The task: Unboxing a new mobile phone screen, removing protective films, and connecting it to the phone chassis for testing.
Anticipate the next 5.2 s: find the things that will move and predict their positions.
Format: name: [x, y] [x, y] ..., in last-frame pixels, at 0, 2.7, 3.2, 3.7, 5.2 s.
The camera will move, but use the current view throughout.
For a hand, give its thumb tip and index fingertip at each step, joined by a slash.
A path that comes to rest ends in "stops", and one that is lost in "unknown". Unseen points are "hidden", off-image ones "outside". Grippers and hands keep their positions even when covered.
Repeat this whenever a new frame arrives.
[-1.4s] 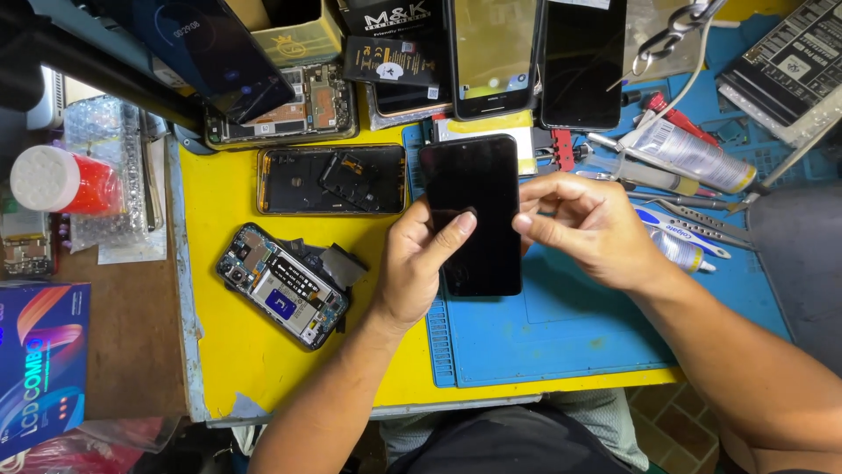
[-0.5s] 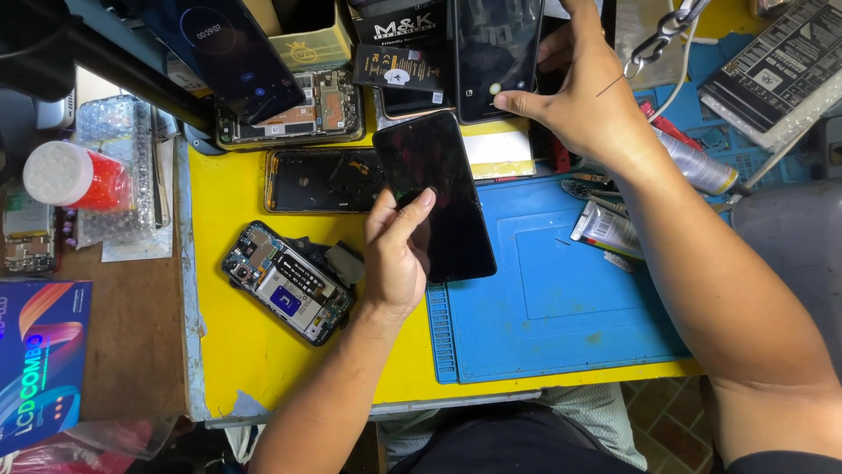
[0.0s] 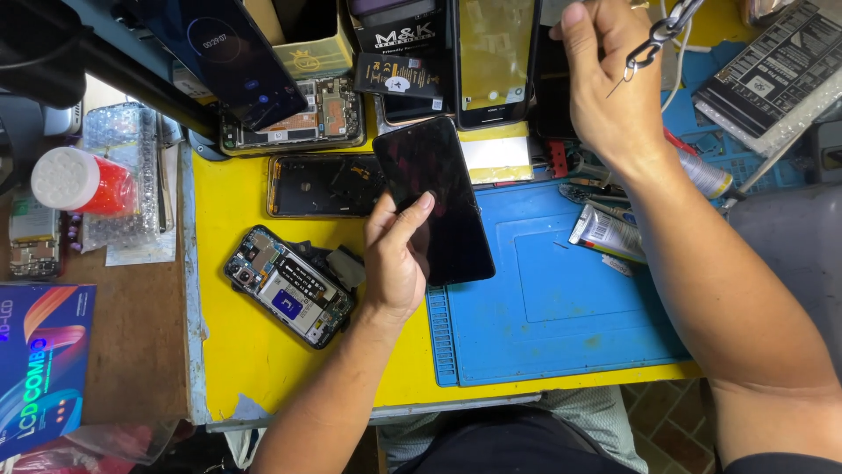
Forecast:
black smartphone with exposed back: [435, 201] [437, 200] [447, 208] [488, 238] [513, 288]
left hand: [428, 201]/[425, 193] [429, 200]/[429, 173] [442, 205]/[445, 180] [486, 231]/[493, 209] [518, 283]/[544, 278]

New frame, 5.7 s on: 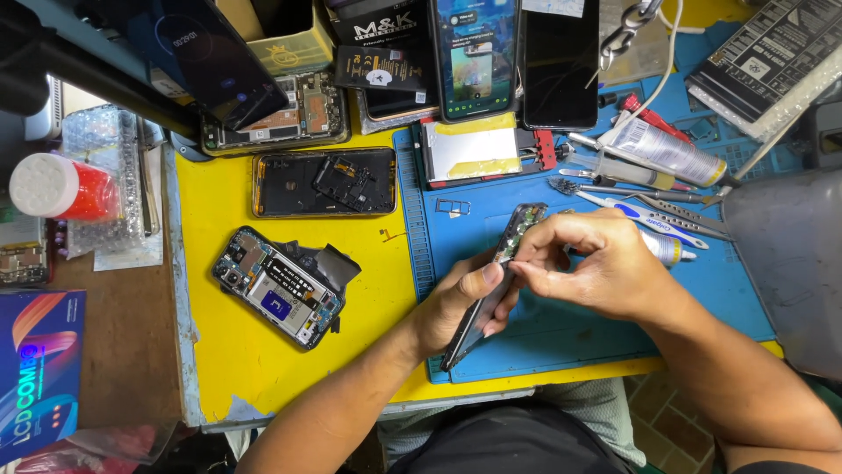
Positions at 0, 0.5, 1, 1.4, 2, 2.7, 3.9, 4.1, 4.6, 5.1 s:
black smartphone with exposed back: [493, 283] [480, 257] [504, 265] [516, 252] [523, 251] [525, 257] [482, 280] [473, 270] stops
left hand: [496, 270]/[528, 276] [458, 227]/[528, 240] [454, 248]/[540, 249] [499, 283]/[503, 245] [495, 276]/[512, 237] [498, 280]/[514, 241] [470, 269]/[459, 177] [480, 264]/[480, 225] [493, 256]/[492, 270] [496, 261]/[487, 272]
right hand: [515, 270]/[521, 268] [511, 260]/[513, 225] [554, 237]/[580, 204] [533, 261]/[536, 241] [522, 277]/[532, 243] [516, 269]/[531, 251] [496, 279]/[488, 267] [497, 285]/[492, 287] [518, 297]/[517, 292] [518, 299]/[521, 296]

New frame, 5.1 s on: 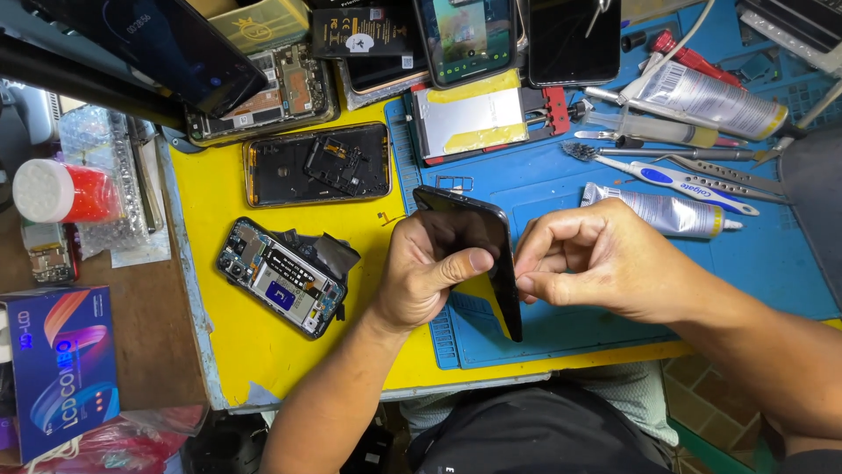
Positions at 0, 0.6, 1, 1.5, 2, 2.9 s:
left hand: [489, 254]/[484, 264] [487, 243]/[497, 222] [487, 239]/[489, 223] stops
right hand: [522, 290]/[525, 286] [523, 276]/[522, 271] [525, 268]/[521, 262] stops

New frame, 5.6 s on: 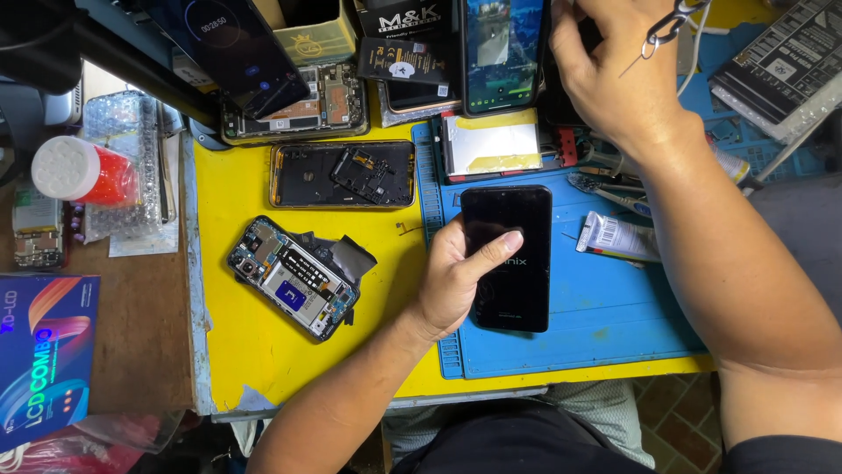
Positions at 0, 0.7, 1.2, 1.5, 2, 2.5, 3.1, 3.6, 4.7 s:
black smartphone with exposed back: [508, 259] [508, 258] [509, 258] [509, 258] [511, 259] [511, 259] [512, 261] [483, 236] [454, 212]
left hand: [517, 238]/[520, 211] [517, 237]/[520, 210] [518, 237]/[523, 212] [518, 238]/[522, 211] [519, 239]/[522, 211] [520, 240]/[523, 211] [522, 241]/[526, 213] [480, 221]/[475, 217] [451, 201]/[433, 163]
right hand: [570, 3]/[575, 25] [552, 29]/[556, 49] [566, 33]/[532, 26] [568, 39]/[532, 30] [551, 65]/[516, 55] [550, 59]/[517, 54] [551, 58]/[520, 49] [551, 129]/[530, 128] [520, 200]/[518, 206]

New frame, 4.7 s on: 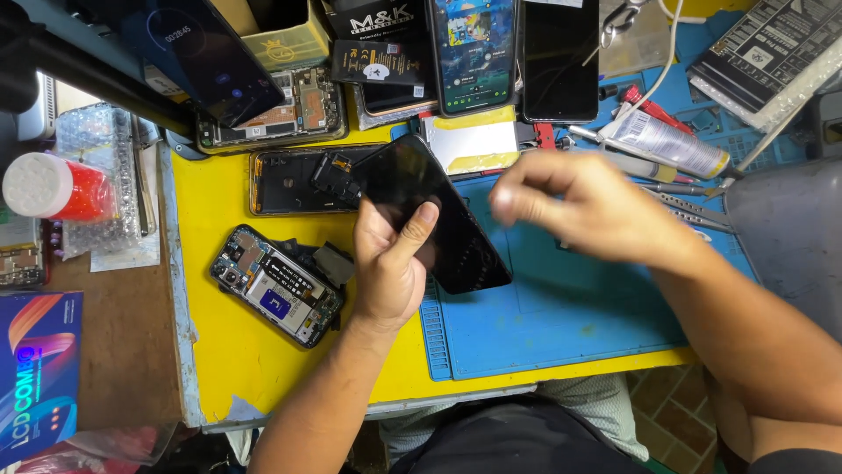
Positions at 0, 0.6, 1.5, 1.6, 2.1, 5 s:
black smartphone with exposed back: [433, 215] [434, 217] [439, 220] [439, 220] [439, 220] [479, 253]
left hand: [429, 204]/[409, 166] [435, 212]/[412, 164] [441, 214]/[417, 162] [441, 213]/[418, 163] [442, 215]/[418, 166] [490, 242]/[482, 196]
right hand: [498, 200]/[497, 206] [500, 67]/[506, 14] [496, 62]/[509, 31] [495, 56]/[508, 31] [499, 48]/[519, 30] [507, 27]/outside

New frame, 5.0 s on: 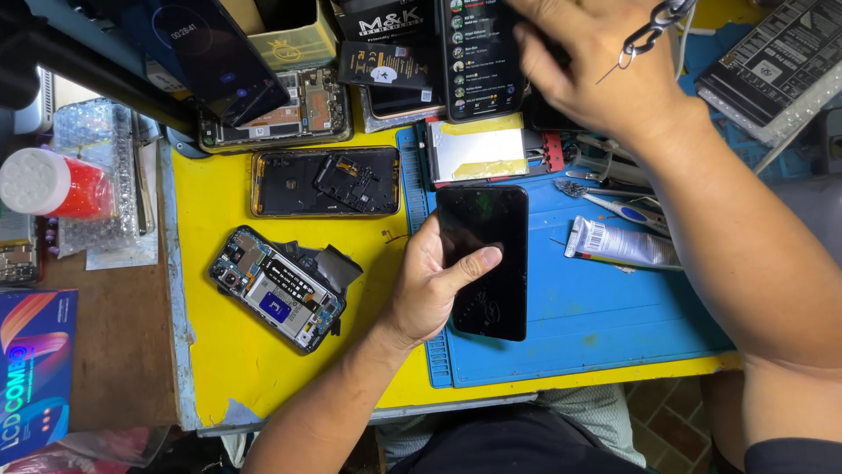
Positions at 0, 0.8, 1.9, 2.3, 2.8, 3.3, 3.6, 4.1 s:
right hand: [520, 35]/outside [502, 79]/[490, 37] [528, 60]/[549, 25] [495, 107]/[515, 28] [500, 63]/[525, 48] [492, 67]/[522, 54] [487, 68]/[511, 35] [468, 83]/[504, 6]

